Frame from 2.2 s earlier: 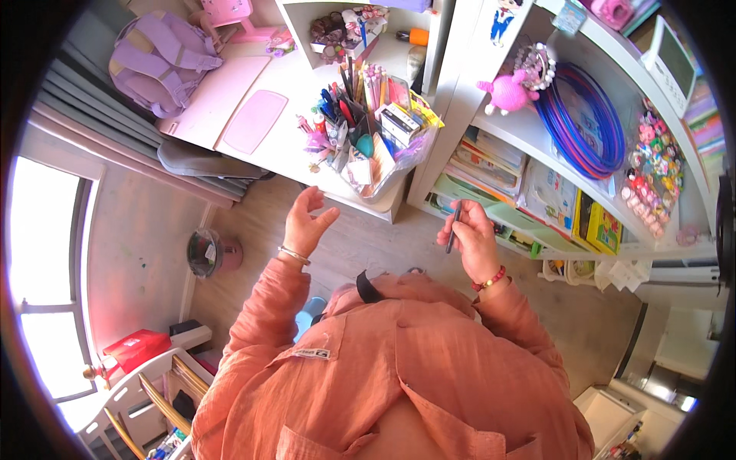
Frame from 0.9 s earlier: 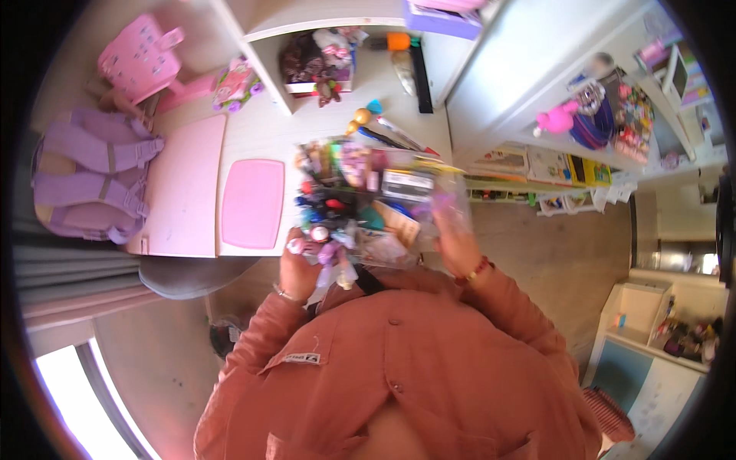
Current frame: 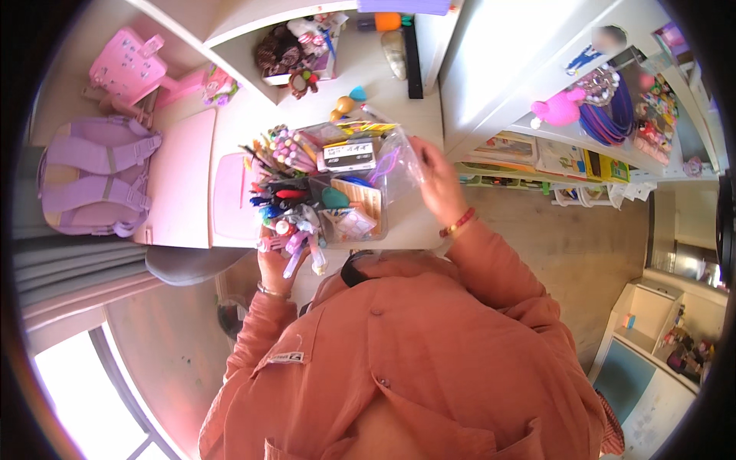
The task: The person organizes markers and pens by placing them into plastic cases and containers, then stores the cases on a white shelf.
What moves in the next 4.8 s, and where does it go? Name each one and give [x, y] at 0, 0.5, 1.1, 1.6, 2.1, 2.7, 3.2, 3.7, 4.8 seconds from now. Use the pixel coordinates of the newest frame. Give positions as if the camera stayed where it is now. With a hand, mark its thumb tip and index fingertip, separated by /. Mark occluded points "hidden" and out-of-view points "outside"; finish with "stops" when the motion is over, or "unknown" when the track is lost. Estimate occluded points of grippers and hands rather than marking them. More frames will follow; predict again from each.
clear plastic stationery organizer: [322, 186] [338, 184] [339, 184] [333, 186] [328, 187] [324, 187] [329, 184] stops
thin black pen: hidden hidden hidden [478, 196] [352, 231] [340, 205] [342, 227] [338, 233] [315, 234]
left hand: [314, 245]/[286, 217] [325, 243]/[277, 211] [330, 241]/[272, 215] [321, 240]/[275, 204] [315, 233]/[271, 199] [317, 240]/[266, 203] [306, 234]/[271, 206] [306, 233]/[274, 205] [324, 235]/[266, 202]
right hand: [405, 164]/[407, 142] [403, 150]/[406, 138] [426, 154]/[430, 144] [490, 166]/[474, 159] [364, 227]/[349, 223] [350, 206]/[342, 189] [355, 227]/[348, 217] [346, 231]/[342, 226] [333, 230]/[330, 226]

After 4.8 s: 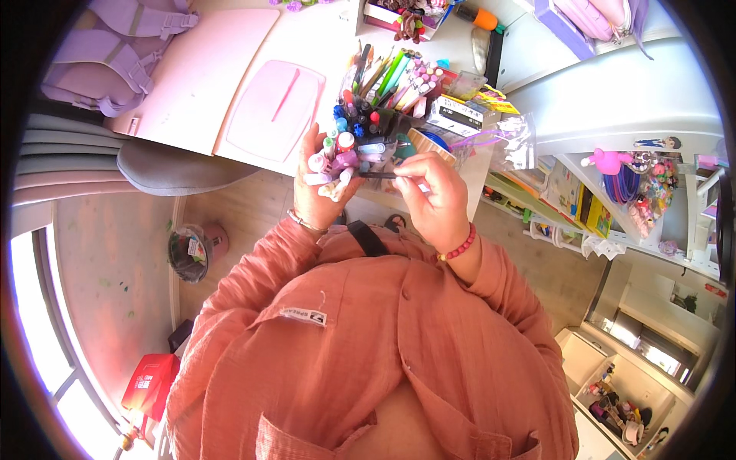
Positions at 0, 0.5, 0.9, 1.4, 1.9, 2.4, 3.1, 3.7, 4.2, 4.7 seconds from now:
clear plastic stationery organizer: [396, 131] [395, 130] [391, 130] [387, 130] [374, 125] [378, 128] [398, 137] [394, 137] stops
thin black pen: [382, 175] [370, 181] [360, 180] hidden hidden hidden hidden hidden hidden hidden
left hand: [364, 182]/[318, 122] [365, 183]/[318, 123] [365, 185]/[326, 130] [355, 177]/[349, 166] [344, 173]/[340, 163] [349, 176]/[340, 150] [368, 196]/[345, 129] [354, 195]/[351, 137] [357, 197]/[344, 137] [357, 198]/[340, 130]
right hand: [402, 178]/[406, 173] [373, 184]/[380, 182] [368, 184]/[367, 177] [390, 211]/[385, 207] [387, 215]/[380, 205] [390, 208]/[382, 194] [391, 197]/[391, 188] [434, 216]/[433, 212] [423, 201]/[445, 175] [421, 200]/[441, 178]

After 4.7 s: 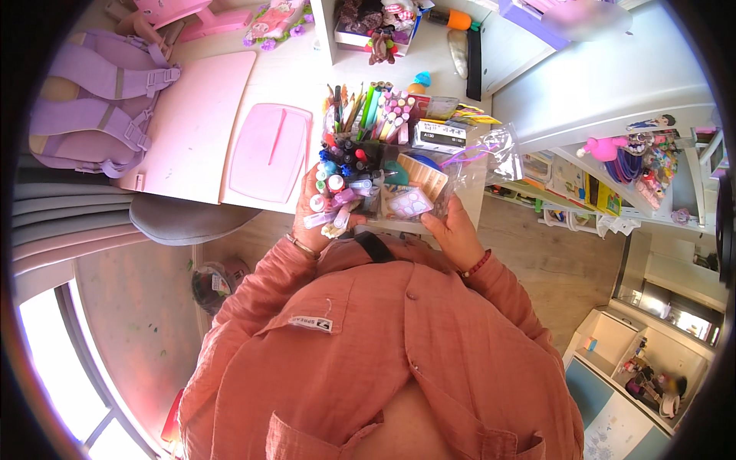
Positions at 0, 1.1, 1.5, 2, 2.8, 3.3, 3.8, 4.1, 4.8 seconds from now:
clear plastic stationery organizer: [383, 159] [387, 160] [387, 159] [386, 159] [386, 159] [390, 115] [394, 13] outside outside
left hand: [362, 224]/[334, 164] [364, 222]/[334, 164] [365, 230]/[335, 163] [363, 229]/[342, 169] [354, 229]/[332, 176] [344, 237]/[295, 152] [329, 129]/[273, 47] [346, 50]/[306, 6] outside
right hand: [423, 217]/[441, 190] [425, 215]/[437, 190] [425, 216]/[438, 190] [424, 211]/[439, 193] [433, 218]/[444, 208] [457, 207]/[465, 186] [497, 118]/[472, 92] [505, 66]/[481, 54] [480, 15]/outside

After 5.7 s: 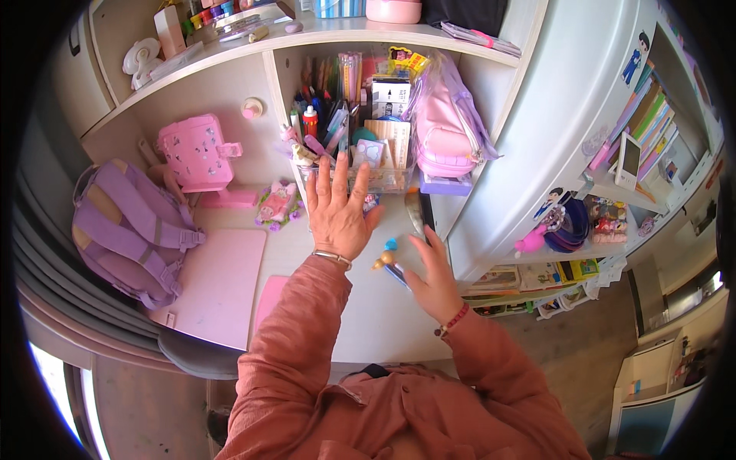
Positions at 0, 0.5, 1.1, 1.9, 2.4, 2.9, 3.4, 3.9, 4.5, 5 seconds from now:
clear plastic stationery organizer: [355, 138] [356, 126] [362, 122] [371, 151] [359, 140] stops
black marker with blue cap: [397, 275] [397, 275] [397, 275] [397, 275] [405, 283] [390, 314] [413, 309] [409, 315] [396, 311] [396, 309]
white marker with red tip: [415, 282] [415, 282] [415, 282] [415, 282] [408, 280] [397, 310] [417, 305] [415, 315] [402, 317] [404, 316]
red marker cap: [432, 296] [432, 296] [432, 296] [432, 296] [423, 307] [413, 318] [435, 281] [430, 290] [415, 296] [415, 298]
left hand: [376, 208]/[365, 164] [373, 185]/[365, 139] [353, 163]/[335, 130] [347, 170]/[341, 134] [353, 274]/[345, 245] [374, 312]/[381, 288] [408, 327]/[401, 329] [407, 329]/[416, 332] [397, 333]/[401, 336] [401, 331]/[402, 335]
right hand: [410, 271]/[413, 237] [447, 306]/[451, 280] [448, 316]/[451, 293] [441, 326]/[440, 308] [420, 303]/[423, 290] [409, 325]/[406, 320] [427, 296]/[420, 276] [413, 296]/[405, 294] [416, 292]/[413, 298] [417, 287]/[415, 295]

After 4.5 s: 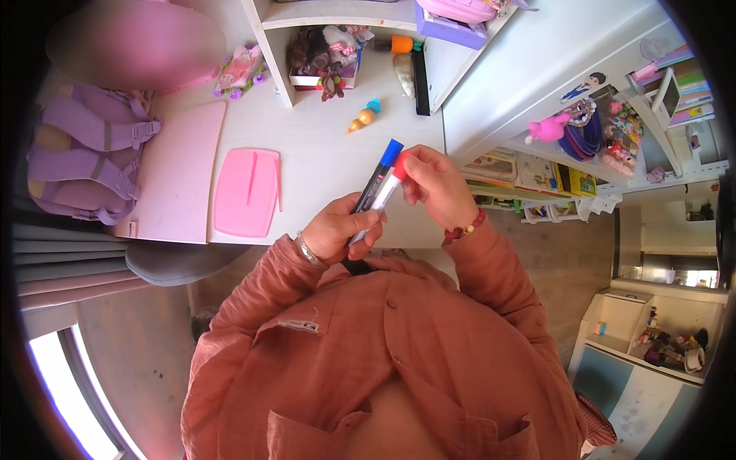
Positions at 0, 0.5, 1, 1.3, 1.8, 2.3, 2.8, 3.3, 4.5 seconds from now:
black marker with blue cap: [376, 182] [379, 178] [378, 186] [361, 200] [353, 199] [315, 203] [315, 210] [283, 209] [293, 243]
white marker with red tip: [384, 192] [387, 191] [387, 197] [373, 210] [364, 216] [334, 211] [327, 245] [313, 228] [264, 193]
red marker cap: [403, 166] [402, 169] [401, 173] [457, 152] [428, 184] [428, 194] [332, 279] [339, 248] [292, 174]
left hand: [377, 213]/[381, 217] [382, 211]/[383, 216] [385, 221]/[380, 223] [365, 237]/[364, 235] [353, 241]/[360, 235] [334, 228]/[338, 231] [339, 230]/[344, 229] [311, 231]/[314, 238] [292, 248]/[285, 238]
right hand: [405, 160]/[400, 168] [405, 155]/[402, 165] [411, 155]/[403, 170] [466, 142]/[446, 153] [440, 169]/[421, 176] [428, 185]/[418, 183] [355, 235]/[334, 224] [328, 212]/[319, 204] [272, 194]/[271, 189]

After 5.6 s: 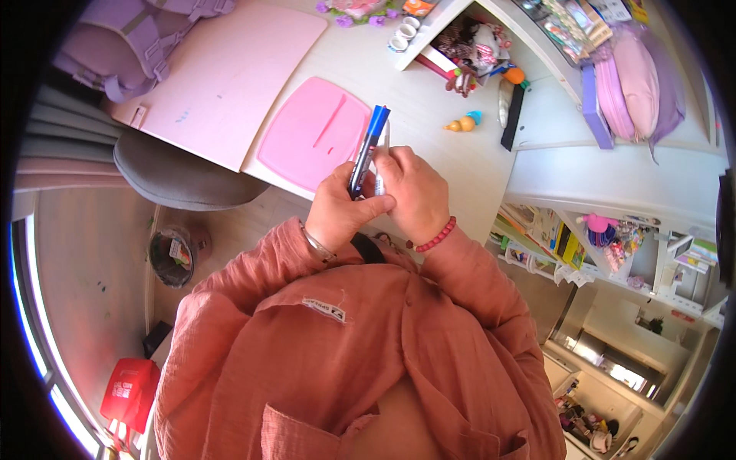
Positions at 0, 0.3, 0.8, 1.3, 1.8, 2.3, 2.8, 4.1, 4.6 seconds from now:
black marker with blue cap: [367, 151] [360, 151] [389, 170] [408, 183] [418, 190] [430, 207] [440, 213] [541, 190] [638, 76]
white marker with red tip: [383, 161] [406, 162] [433, 190] [450, 202] [449, 208] [432, 230] [442, 227] [537, 200] [634, 87]
red marker cap: [459, 160] [478, 166] [486, 166] [486, 174] [480, 184] [448, 208] [456, 209] [556, 212] [667, 121]
left hand: [388, 196]/[377, 182] [371, 195]/[379, 188] [389, 213]/[403, 208] [415, 224]/[421, 222] [420, 226]/[422, 227] [428, 239]/[431, 242] [428, 249]/[432, 247] [382, 190]/[378, 186] [387, 194]/[382, 192]
right hand: [385, 179]/[381, 154] [484, 155]/[483, 140] [502, 156]/[492, 147] [501, 167]/[481, 151] [490, 182]/[478, 152] [447, 213]/[431, 189] [442, 224]/[432, 217] [526, 187]/[536, 181] [629, 66]/[626, 59]

